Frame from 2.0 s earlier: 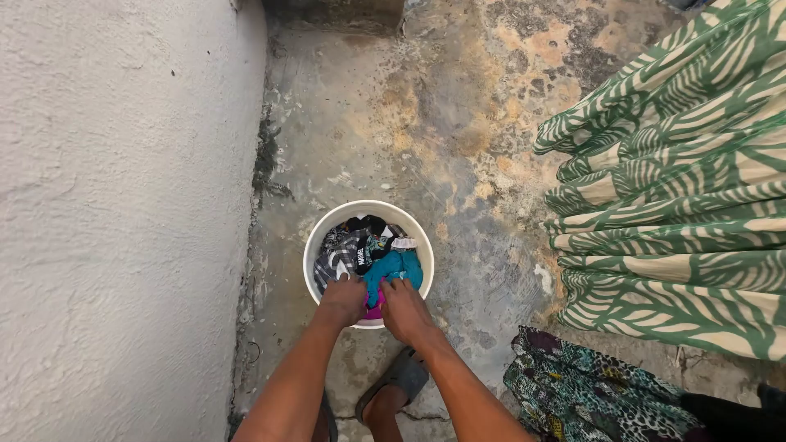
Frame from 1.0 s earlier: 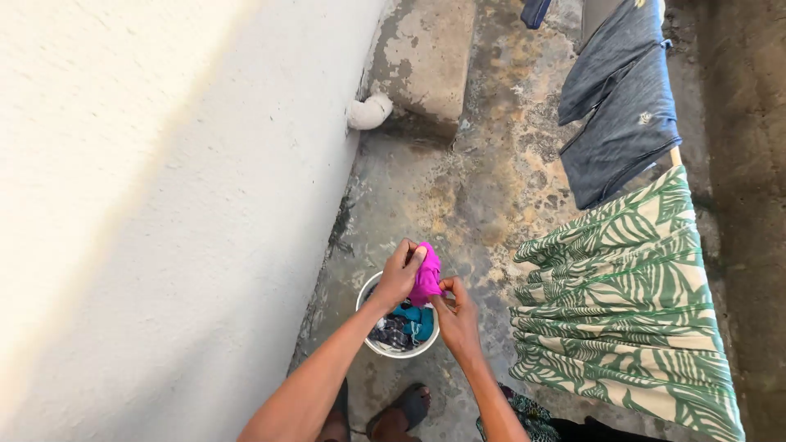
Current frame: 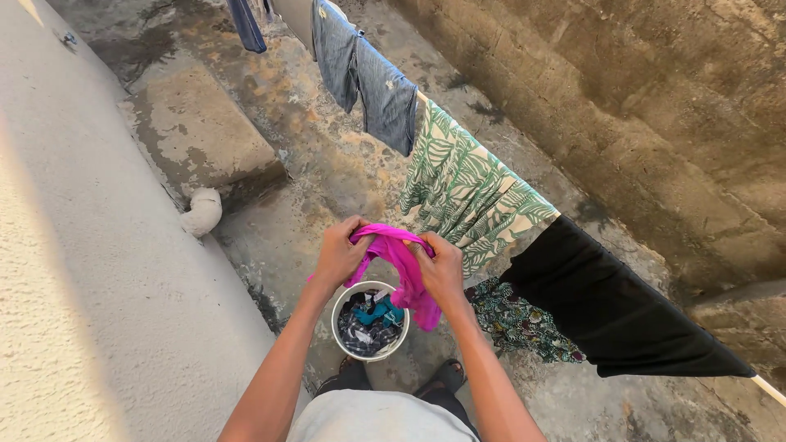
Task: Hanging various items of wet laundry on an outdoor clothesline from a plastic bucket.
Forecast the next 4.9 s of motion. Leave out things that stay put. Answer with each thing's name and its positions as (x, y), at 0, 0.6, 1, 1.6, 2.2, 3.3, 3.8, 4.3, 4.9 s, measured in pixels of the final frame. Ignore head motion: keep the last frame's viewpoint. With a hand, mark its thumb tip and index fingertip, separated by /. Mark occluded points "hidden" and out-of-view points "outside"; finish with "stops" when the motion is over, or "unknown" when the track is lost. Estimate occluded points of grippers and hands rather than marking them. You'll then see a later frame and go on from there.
magenta garment: (399, 260) (401, 239) (420, 240) (436, 275) (395, 265) (429, 270) (534, 357) (626, 435) outside
left hand: (369, 236)/(369, 231) (419, 205)/(421, 205) (427, 238)/(409, 211) (441, 232)/(436, 231) (378, 171)/(376, 171) (424, 260)/(430, 200) (619, 323)/(613, 314) outside outside
right hand: (410, 248)/(417, 249) (431, 244)/(427, 228) (451, 233)/(450, 217) (461, 236)/(464, 233) (420, 299)/(434, 290) (484, 244)/(484, 231) (596, 363)/(623, 330) outside/(568, 441) outside

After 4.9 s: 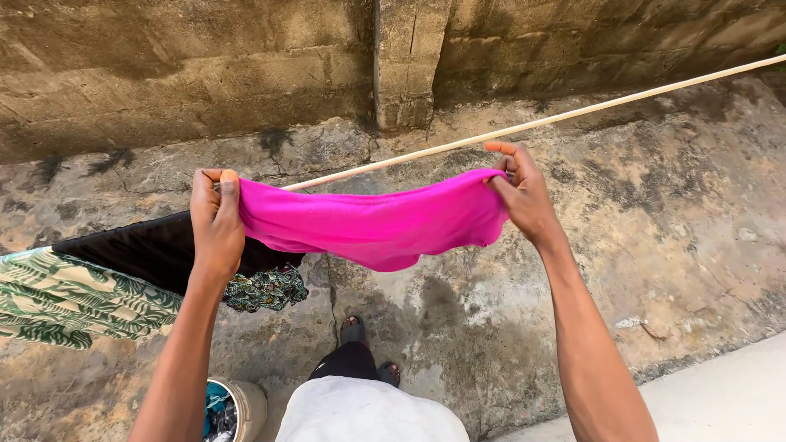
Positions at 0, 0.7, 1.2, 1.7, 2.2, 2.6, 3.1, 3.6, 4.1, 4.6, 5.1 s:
magenta garment: (375, 223) (390, 172) (394, 188) (406, 203) (380, 171) (388, 206) (379, 197) (387, 205) (419, 217) stops
left hand: (231, 177)/(238, 185) (279, 109)/(274, 116) (298, 158)/(282, 138) (315, 200)/(307, 208) (250, 164)/(242, 177) (269, 179)/(260, 192) (335, 174)/(329, 174) (335, 214)/(327, 192) outside/(105, 438) outside outside
right hand: (494, 180)/(486, 150) (448, 83)/(441, 64) (438, 94)/(442, 81) (490, 142)/(498, 138) (498, 98)/(504, 85) (492, 113)/(498, 100) (409, 163)/(409, 156) (397, 175)/(405, 151) (146, 392)/(128, 376) outside outside

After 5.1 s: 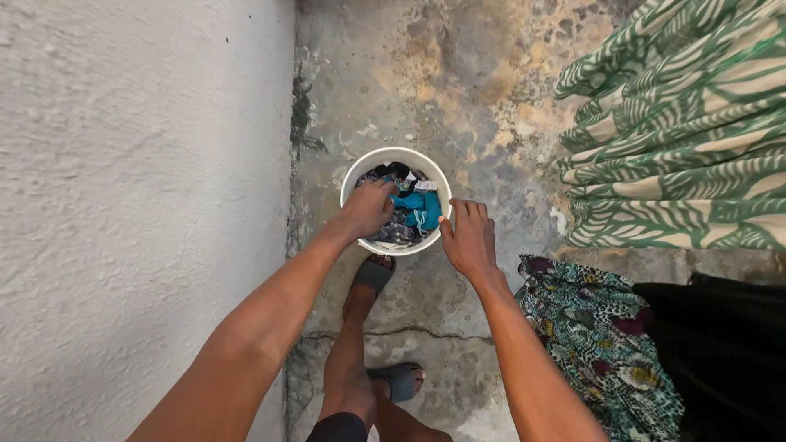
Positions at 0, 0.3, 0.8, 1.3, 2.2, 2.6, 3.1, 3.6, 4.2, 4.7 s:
teal garment: (419, 206) (419, 206) (419, 176) (428, 174) hidden hidden hidden hidden hidden hidden
left hand: (387, 203)/(394, 193) (395, 189)/(400, 180) (399, 202)/(406, 182) (419, 193)/(414, 180) (689, 51)/(588, 75) outside outside outside outside outside
right hand: (443, 221)/(451, 201) (427, 210)/(431, 196) (416, 207)/(417, 191) (415, 223)/(429, 195) (736, 272)/(731, 236) outside outside outside outside unknown

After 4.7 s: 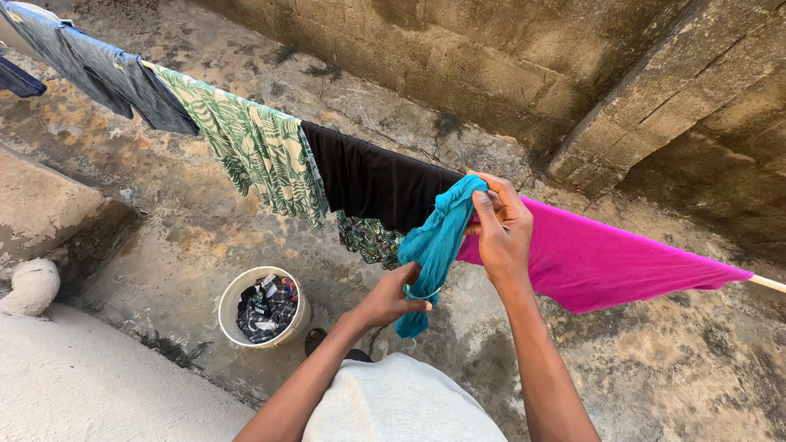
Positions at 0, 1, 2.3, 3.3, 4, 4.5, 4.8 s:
teal garment: (432, 246) (518, 219) (463, 324) (471, 289) (460, 324) (506, 347) (567, 381)
left hand: (430, 309)/(415, 283) (374, 262)/(380, 247) (489, 296)/(475, 302) (465, 273)/(479, 255) (477, 294)/(469, 286) (540, 352)/(535, 341) (586, 385)/(591, 361)
right hand: (477, 191)/(471, 174) (606, 167)/(601, 144) (500, 341)/(511, 312) (490, 296)/(494, 288) (520, 342)/(521, 336) (537, 363)/(552, 341) (621, 395)/(620, 394)

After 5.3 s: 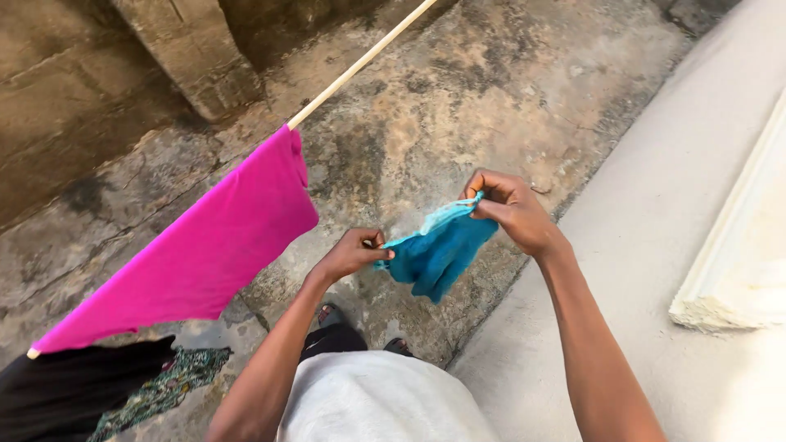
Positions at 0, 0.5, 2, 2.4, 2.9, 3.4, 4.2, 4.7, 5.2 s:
teal garment: (436, 249) (412, 227) (442, 107) (420, 43) (395, 77) (402, 92) (390, 106) (393, 103) (384, 97)
left hand: (390, 259)/(375, 258) (372, 192)/(355, 198) (384, 145)/(374, 145) (311, 34)/(302, 38) (301, 106)/(290, 108) (349, 106)/(340, 117) (333, 110)/(333, 118) (292, 118)/(293, 133) (298, 105)/(290, 111)
right hand: (477, 209)/(474, 206) (466, 248)/(471, 227) (530, 24)/(523, 21) outside outside (462, 5)/(460, 4) outside outside outside

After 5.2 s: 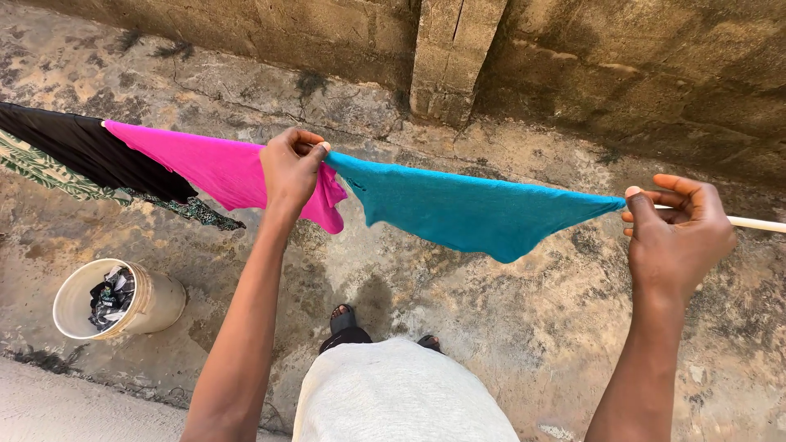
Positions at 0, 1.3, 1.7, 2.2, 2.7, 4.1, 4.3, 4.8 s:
teal garment: (467, 209) (479, 185) (479, 185) hidden hidden hidden hidden hidden
grey plaid garment: (109, 306) (109, 306) (109, 306) (109, 306) (109, 306) (62, 333) (48, 328) (1, 299)
left hand: (325, 144)/(319, 141) (195, 254)/(173, 222) (5, 358)/outside outside outside (50, 334)/(48, 334) (42, 331)/(23, 332) outside
right hand: (639, 192)/(657, 177) (246, 222)/(241, 194) (81, 307)/(65, 286) outside outside (74, 325)/(83, 320) (39, 321)/(51, 319) outside

